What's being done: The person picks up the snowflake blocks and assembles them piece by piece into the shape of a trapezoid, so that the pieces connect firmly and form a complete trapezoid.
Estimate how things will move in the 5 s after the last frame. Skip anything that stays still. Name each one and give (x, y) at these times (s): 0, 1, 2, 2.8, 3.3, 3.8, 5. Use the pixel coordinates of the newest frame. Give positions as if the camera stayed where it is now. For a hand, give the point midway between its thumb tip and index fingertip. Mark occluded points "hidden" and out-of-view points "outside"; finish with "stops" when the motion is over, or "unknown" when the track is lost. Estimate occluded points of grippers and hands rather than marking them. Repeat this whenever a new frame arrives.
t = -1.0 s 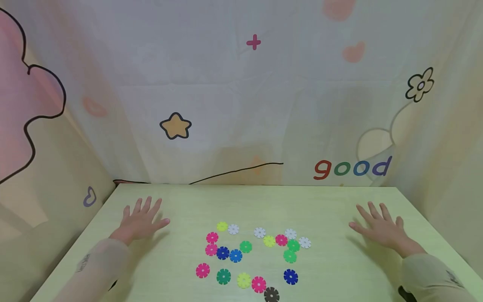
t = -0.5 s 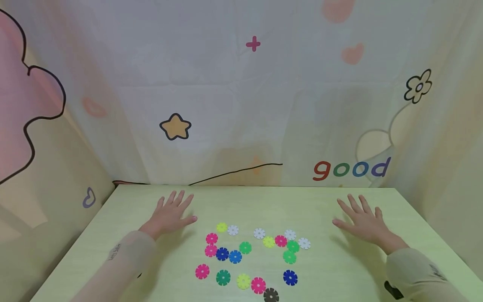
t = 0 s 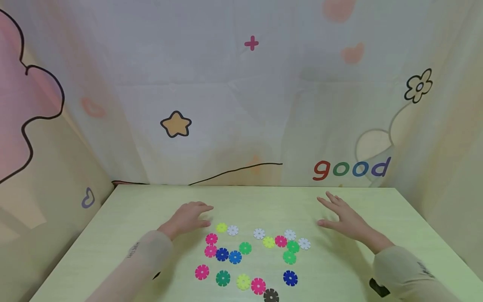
yellow snowflake block: (221, 228) (221, 228) (221, 227) (233, 221) (246, 229) (255, 235) (257, 243)
white snowflake block: (303, 244) (303, 244) (305, 244) (290, 229) (273, 230) (266, 237) (266, 245)
left hand: (217, 212) (226, 222) (227, 223) (235, 215) (249, 223) (257, 230) (259, 236)
right hand: (315, 206) (300, 234) (302, 236) (288, 221) (273, 222) (267, 226) (267, 233)

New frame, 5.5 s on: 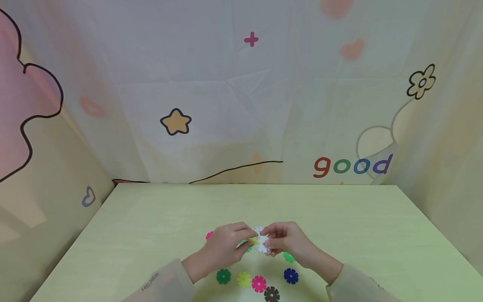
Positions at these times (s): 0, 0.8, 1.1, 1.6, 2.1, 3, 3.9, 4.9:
yellow snowflake block: (254, 241) (231, 233) (227, 232) (228, 233) (227, 234) (239, 232) stops
white snowflake block: (263, 244) (241, 234) (237, 233) (237, 235) (237, 236) (252, 234) stops
pink snowflake block: (281, 240) (281, 240) (281, 240) (280, 238) (284, 237) (268, 232) (264, 235) (264, 233)
left hand: (259, 236) (244, 230) (240, 229) (241, 231) (241, 231) (254, 230) stops
right hand: (263, 232) (268, 224) (277, 228) (277, 233) (281, 230) (268, 225) (264, 229) (264, 227)

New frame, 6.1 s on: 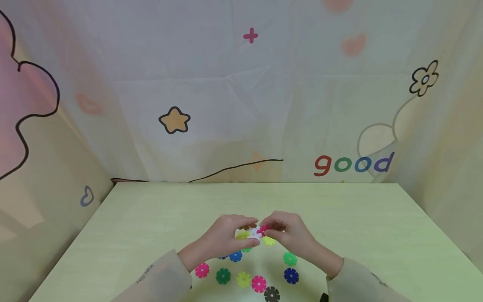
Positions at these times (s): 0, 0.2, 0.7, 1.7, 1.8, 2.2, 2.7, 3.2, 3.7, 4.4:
yellow snowflake block: (242, 236) (241, 234) (231, 227) (227, 228) (227, 228) (229, 228) (232, 230) (232, 237) stops
white snowflake block: (254, 235) (253, 234) (240, 228) (238, 230) (238, 230) (239, 231) (242, 233) (243, 235) (244, 237) hidden
pink snowflake block: (263, 230) (261, 228) (249, 226) (247, 227) (247, 227) (249, 228) (251, 230) (253, 232) (254, 234) (247, 234)
yellow snowflake block: (269, 241) (269, 241) (269, 241) (269, 239) (271, 238) (268, 227) (264, 230) (265, 232) (264, 235) (258, 234)
left hand: (260, 228) (260, 228) (248, 222) unknown
right hand: (262, 225) (261, 223) (267, 227) (269, 231) (270, 230) (268, 221) (265, 222) (265, 224) (265, 225) (270, 224)

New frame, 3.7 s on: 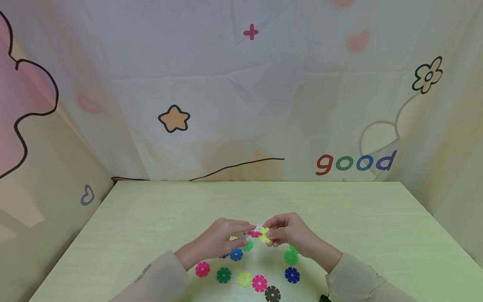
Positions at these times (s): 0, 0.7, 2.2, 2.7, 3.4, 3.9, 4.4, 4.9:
pink snowflake block: (254, 233) (247, 233) (239, 233) (242, 234) (246, 236) (245, 239) stops
yellow snowflake block: (264, 235) (258, 233) (250, 235) (254, 236) (258, 238) stops
light green snowflake block: (294, 249) (294, 249) (297, 246) (285, 233) (270, 238) (268, 240) stops
right hand: (265, 225) (270, 224) (295, 238) (285, 226) (271, 231) (268, 234) stops

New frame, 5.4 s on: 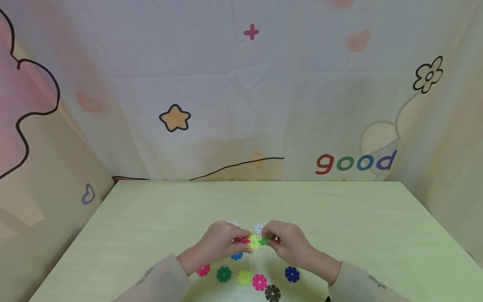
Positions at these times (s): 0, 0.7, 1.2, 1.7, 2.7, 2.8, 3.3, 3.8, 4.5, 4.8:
yellow snowflake block: hidden hidden hidden hidden (222, 248) (219, 247) (211, 245) (207, 245) (210, 245) (213, 247)
pink snowflake block: (243, 240) (244, 239) (243, 241) (249, 236) (244, 242) (240, 241) (230, 237) (226, 236) (227, 235) (231, 236)
yellow snowflake block: (254, 242) (256, 240) (255, 243) (259, 234) (254, 236) (251, 236) (239, 231) (235, 230) (233, 225) (237, 226)
light green snowflake block: (264, 241) (266, 240) (264, 241) (268, 230) (261, 232) (259, 231) (247, 226) (243, 224) (241, 219) (244, 219)
white snowflake block: (259, 228) (259, 228) (259, 228) (259, 228) (259, 228) (259, 228) (259, 228) (259, 229) (267, 226) (267, 222)
left hand: (254, 238) (256, 236) (255, 238) (253, 221) (259, 227) (256, 226) (245, 221) (240, 219) (241, 211) (243, 211)
right hand: (265, 235) (266, 235) (263, 237) (267, 226) (264, 223) (264, 221) (262, 221) (259, 224) (268, 220) (266, 217)

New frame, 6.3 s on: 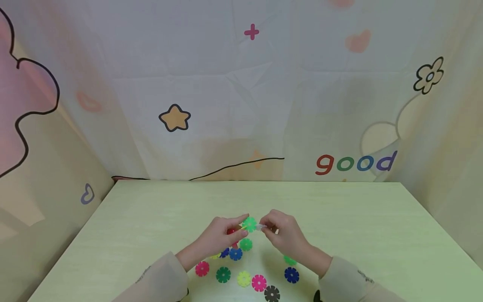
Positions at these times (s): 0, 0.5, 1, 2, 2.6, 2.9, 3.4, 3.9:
yellow snowflake block: (215, 256) (215, 261) (214, 267) (203, 252) stops
light green snowflake block: (250, 224) (251, 227) (247, 232) (236, 226) (232, 225) (232, 225) (233, 226) (235, 228)
white snowflake block: (261, 226) (260, 230) (257, 232) (247, 228) (243, 228) (243, 229) (243, 231) (246, 232)
left hand: (252, 219) (253, 223) (255, 227) (245, 220) (241, 220) (240, 220) (241, 222) (244, 223)
right hand: (261, 223) (260, 227) (257, 229) (294, 223) (289, 234) (285, 256) (287, 266) (290, 264)

